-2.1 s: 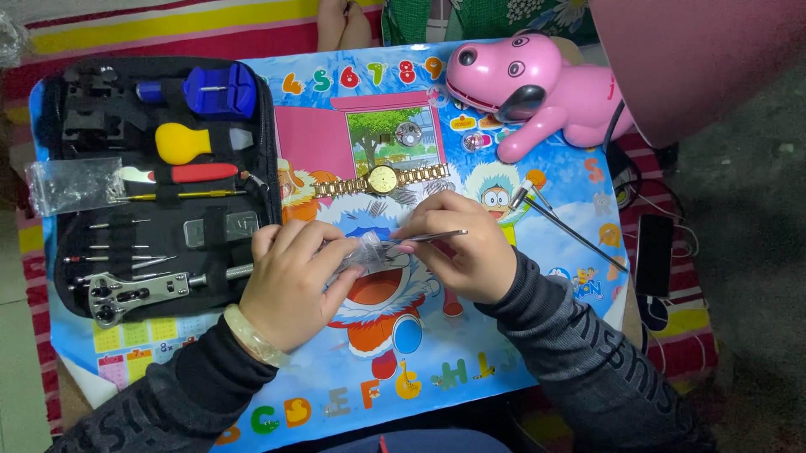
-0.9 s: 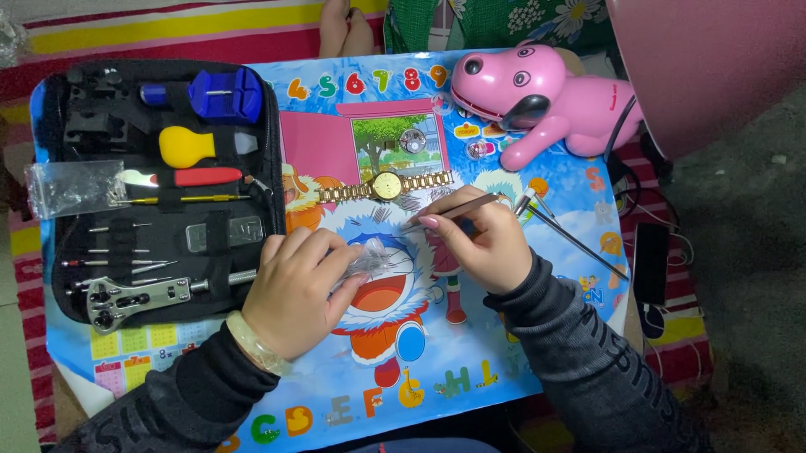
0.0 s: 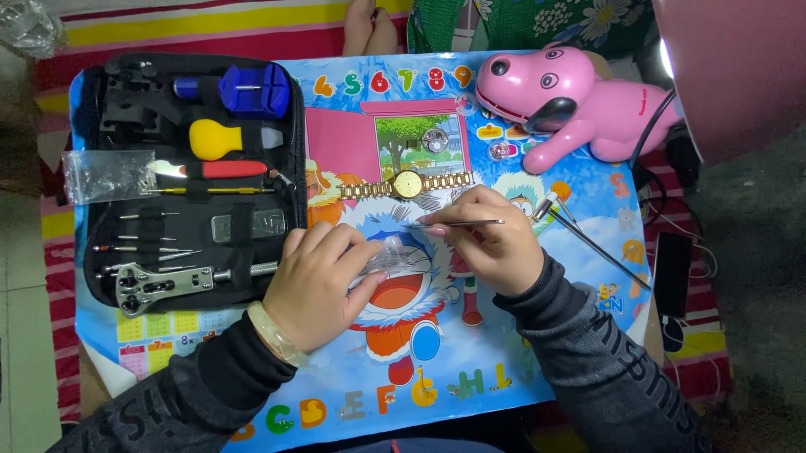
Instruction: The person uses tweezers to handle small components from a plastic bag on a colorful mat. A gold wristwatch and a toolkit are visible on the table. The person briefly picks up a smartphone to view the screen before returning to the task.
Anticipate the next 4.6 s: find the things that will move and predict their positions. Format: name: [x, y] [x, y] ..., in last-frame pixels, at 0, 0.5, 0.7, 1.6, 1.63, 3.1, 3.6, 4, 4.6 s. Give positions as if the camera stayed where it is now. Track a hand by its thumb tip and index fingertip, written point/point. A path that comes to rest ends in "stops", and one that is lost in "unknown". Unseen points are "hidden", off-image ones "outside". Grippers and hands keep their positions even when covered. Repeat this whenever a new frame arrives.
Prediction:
right hand: [431, 219]/[426, 218] [433, 219]/[430, 216] [435, 213]/[431, 212] [439, 211]/[432, 203] [443, 212]/[436, 204] [430, 238]/[424, 238] [428, 233]/[423, 236] [439, 224]/[435, 228] [434, 221]/[429, 224]

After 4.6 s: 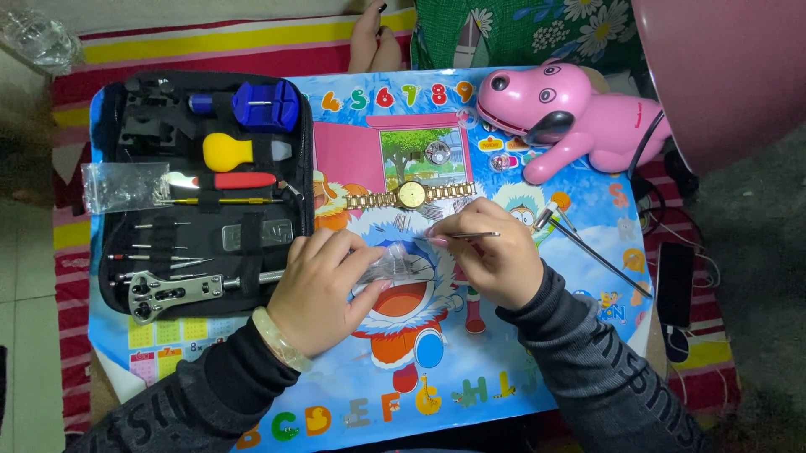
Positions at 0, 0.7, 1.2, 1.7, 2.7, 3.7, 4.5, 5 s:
metal tweezers: [458, 235] [462, 227] [456, 225] [470, 225] [475, 232] [458, 260] stops
right hand: [437, 229]/[432, 232] [440, 224]/[436, 229] [431, 222]/[429, 221] [444, 221]/[441, 218] [448, 230]/[442, 231] [432, 261]/[430, 260] [440, 261]/[436, 265] [437, 256]/[433, 261]

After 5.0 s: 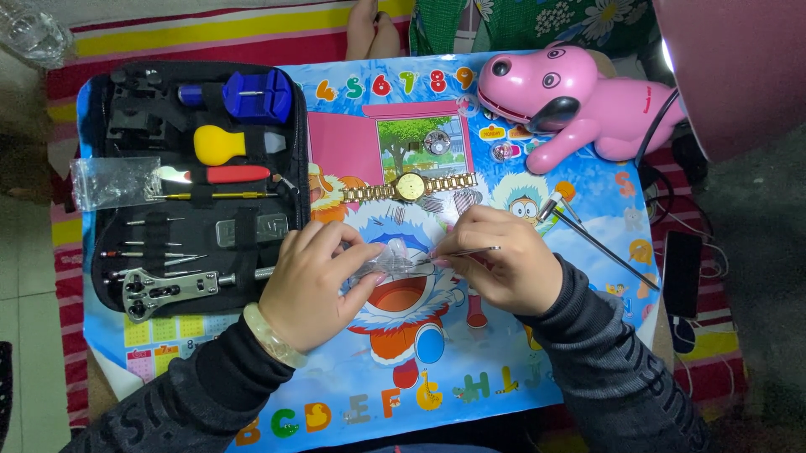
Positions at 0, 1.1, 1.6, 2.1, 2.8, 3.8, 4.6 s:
metal tweezers: [457, 254] [452, 231] [447, 228] [448, 229] [423, 231] [455, 254] [459, 228]
right hand: [436, 250]/[432, 255] [431, 224]/[427, 223] [429, 223]/[424, 220] [428, 222]/[424, 225] [399, 223]/[392, 222] [433, 252]/[430, 254] [432, 225]/[425, 223]

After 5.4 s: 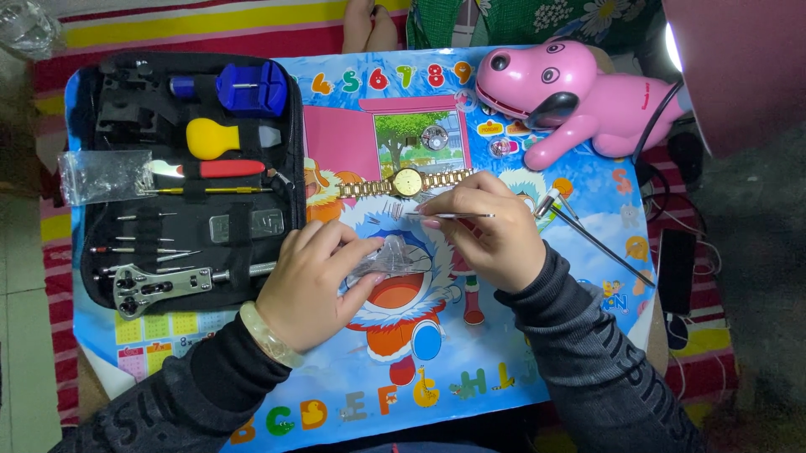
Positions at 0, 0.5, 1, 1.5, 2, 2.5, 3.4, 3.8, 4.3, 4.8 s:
metal tweezers: [450, 215] [450, 215] [463, 199] [466, 195] [469, 202] [447, 255] [485, 204] [478, 203] [453, 239] [460, 287]
left hand: [376, 276]/[378, 248] [375, 275]/[379, 246] [376, 276]/[378, 248] [376, 276]/[377, 249] [376, 276]/[378, 248] [376, 276]/[378, 248] [374, 277]/[378, 250] [375, 276]/[378, 249] [376, 277]/[381, 236] [384, 279]/[385, 230]
right hand: [429, 211]/[422, 210] [428, 210]/[426, 210] [437, 190]/[436, 195] [440, 190]/[439, 196] [435, 198]/[437, 208] [422, 261]/[420, 260] [459, 197]/[455, 201] [453, 197]/[449, 201] [451, 256]/[465, 260] [789, 263]/outside

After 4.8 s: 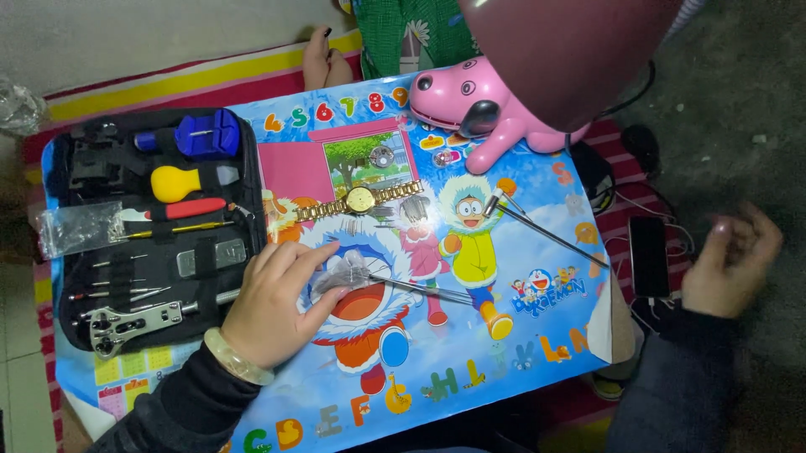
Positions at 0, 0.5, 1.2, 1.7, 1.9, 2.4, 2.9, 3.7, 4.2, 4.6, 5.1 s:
smartphone: [649, 257] [649, 255] [703, 237] [731, 227] [731, 225] [645, 252] [643, 252] [633, 255] [632, 253] stops
left hand: [342, 291]/[338, 244] [348, 298]/[338, 245] [350, 300]/[336, 252] [348, 296]/[331, 250] [349, 297]/[331, 250] [345, 307]/[338, 254] [338, 303]/[332, 258] [339, 302]/[336, 261] stops
right hand: [723, 225]/[747, 208] [625, 281]/[664, 263] [667, 265]/[727, 259] [687, 254]/[749, 254] [683, 252]/[756, 249] [624, 283]/[674, 259] [612, 280]/[673, 269] [668, 247]/[654, 256] [654, 240]/[641, 244] [628, 304]/[634, 268] [683, 257]/[661, 250]

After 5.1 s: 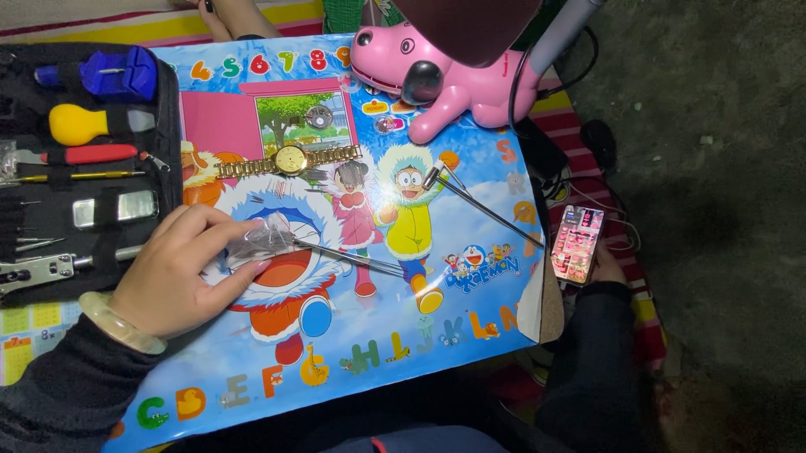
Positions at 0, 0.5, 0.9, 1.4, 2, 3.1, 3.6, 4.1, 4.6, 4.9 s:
smartphone: [577, 244] [579, 247] [579, 242] [577, 243] [580, 240] [579, 243] [576, 252] [614, 239] [646, 225] [594, 230]
left hand: [262, 268]/[261, 225] [264, 267]/[261, 227] [263, 267]/[260, 229] [262, 267]/[261, 229] [263, 267]/[260, 230] [261, 269]/[260, 231] [259, 270]/[258, 230] [261, 270]/[258, 230] [263, 284]/[258, 229] [257, 283]/[259, 228]
right hand: [628, 253]/[609, 246] [601, 235]/[596, 250] [555, 249]/[591, 226] [556, 252]/[606, 219] [555, 246]/[579, 211] [550, 249]/[604, 215] [550, 287]/[606, 262] [587, 261]/[633, 259] [613, 252]/[666, 248] [579, 259]/[624, 233]

